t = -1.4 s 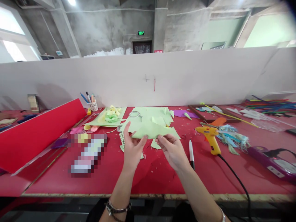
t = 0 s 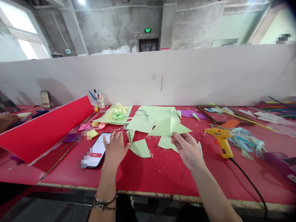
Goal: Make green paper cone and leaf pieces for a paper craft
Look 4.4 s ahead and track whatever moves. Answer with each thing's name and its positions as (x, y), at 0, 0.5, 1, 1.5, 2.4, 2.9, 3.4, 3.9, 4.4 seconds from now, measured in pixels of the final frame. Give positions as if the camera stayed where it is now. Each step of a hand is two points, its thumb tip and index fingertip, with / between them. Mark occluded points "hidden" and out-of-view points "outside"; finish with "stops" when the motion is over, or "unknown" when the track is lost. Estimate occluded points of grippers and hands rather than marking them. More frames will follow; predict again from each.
folded light green paper: (170, 127) (163, 130) (161, 131) (162, 131) (157, 137) (160, 140) (163, 140) (162, 138) (161, 133)
left hand: (129, 142)/(125, 133) (160, 144)/(161, 144) (160, 139)/(161, 142) (161, 140)/(161, 142) (157, 144)/(156, 145) (158, 145)/(158, 144) (161, 142)/(163, 138) (162, 140)/(156, 127) (162, 140)/(150, 122)
right hand: (175, 133)/(175, 134) (168, 137)/(166, 138) (165, 139)/(164, 142) (165, 138)/(163, 141) (160, 143)/(159, 148) (163, 143)/(162, 145) (164, 142)/(168, 146) (165, 142)/(164, 139) (169, 140)/(171, 142)

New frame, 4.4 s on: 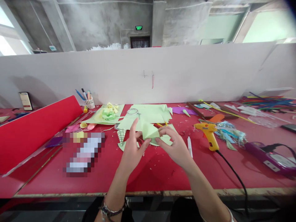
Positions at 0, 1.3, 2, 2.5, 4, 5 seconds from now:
folded light green paper: (149, 131) (158, 139) (151, 135) (153, 141) (154, 133) (153, 135)
left hand: (150, 138)/(139, 120) (150, 139)/(150, 139) (150, 140)/(149, 141) (150, 139)/(148, 138) (153, 139)/(157, 138) (156, 140)/(156, 149)
right hand: (158, 138)/(160, 139) (159, 135)/(163, 140) (155, 139)/(153, 140) (157, 141)/(153, 137) (155, 137)/(152, 139) (157, 139)/(155, 142)

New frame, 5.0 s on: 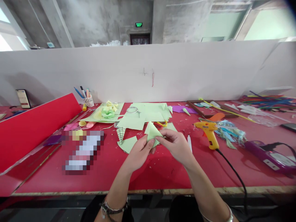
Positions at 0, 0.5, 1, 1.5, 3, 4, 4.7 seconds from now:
left hand: (156, 138)/(156, 147) (150, 134)/(153, 145) (150, 136)/(153, 149) (147, 136)/(147, 148) (152, 135)/(149, 145) (149, 134)/(152, 142) (148, 132)/(153, 134)
right hand: (156, 137)/(155, 140) (159, 135)/(160, 137) (160, 136)/(160, 136) (154, 137)/(155, 136) (155, 137)/(160, 154) (160, 135)/(155, 136) (160, 133)/(154, 133)

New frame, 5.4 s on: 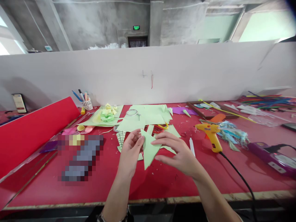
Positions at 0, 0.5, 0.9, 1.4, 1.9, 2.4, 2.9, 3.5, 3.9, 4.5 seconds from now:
folded light green paper: (149, 149) (155, 146) (153, 137) (150, 137) (150, 134) (150, 134) (155, 137) (152, 138) (151, 139) (150, 137)
left hand: (145, 136)/(142, 131) (148, 137)/(154, 135) (155, 144)/(157, 135) (153, 142)/(155, 139) (150, 139)/(152, 141) (151, 139)/(153, 142) (154, 140)/(149, 135) (150, 138)/(138, 124) (148, 138)/(141, 128) (150, 138)/(149, 146)
right hand: (156, 155)/(151, 146) (160, 142)/(156, 143) (161, 141)/(157, 131) (158, 143)/(152, 139) (158, 144)/(150, 137) (158, 141)/(155, 140) (157, 142)/(153, 137) (154, 143)/(150, 136) (150, 146)/(150, 155) (151, 145)/(150, 152)

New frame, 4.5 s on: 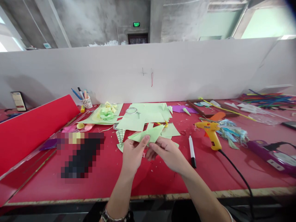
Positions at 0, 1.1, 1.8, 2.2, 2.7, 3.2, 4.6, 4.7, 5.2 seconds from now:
folded light green paper: (149, 135) (158, 140) (155, 142) (154, 136) (148, 142) (151, 137) (149, 145) (152, 145) (158, 148)
left hand: (149, 135)/(148, 143) (158, 146)/(155, 154) (155, 142)/(154, 156) (153, 139)/(152, 152) (147, 137)/(149, 141) (150, 140)/(157, 143) (150, 139)/(145, 156) (148, 137)/(147, 156) (154, 144)/(146, 159)
right hand: (150, 143)/(149, 149) (158, 139)/(166, 151) (159, 140)/(162, 145) (162, 137)/(160, 132) (159, 146)/(153, 141) (160, 139)/(160, 143) (155, 145)/(157, 152) (153, 145)/(156, 158) (159, 143)/(165, 158)

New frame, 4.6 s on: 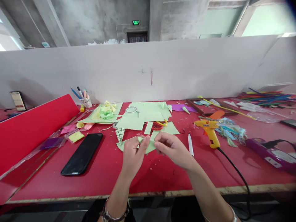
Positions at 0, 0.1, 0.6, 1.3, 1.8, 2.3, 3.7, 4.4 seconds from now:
folded light green paper: (148, 144) (150, 143) (157, 147) (154, 145) (159, 133) (153, 138) (154, 144) (155, 142)
green paper cone with black grid: (119, 134) (119, 134) (119, 134) (120, 130) (121, 129) (144, 142) (146, 151) (148, 149)
left hand: (148, 137)/(144, 154) (147, 136)/(145, 154) (152, 142)/(145, 157) (136, 133)/(136, 136) (127, 130)/(120, 119) (151, 144)/(150, 127) (149, 134)/(154, 146) (158, 149)/(156, 144)
right hand: (153, 144)/(156, 150) (151, 143)/(154, 156) (158, 141)/(164, 156) (161, 146)/(156, 140) (165, 135)/(165, 133) (160, 139)/(159, 135) (162, 140)/(154, 138) (158, 142)/(154, 136)

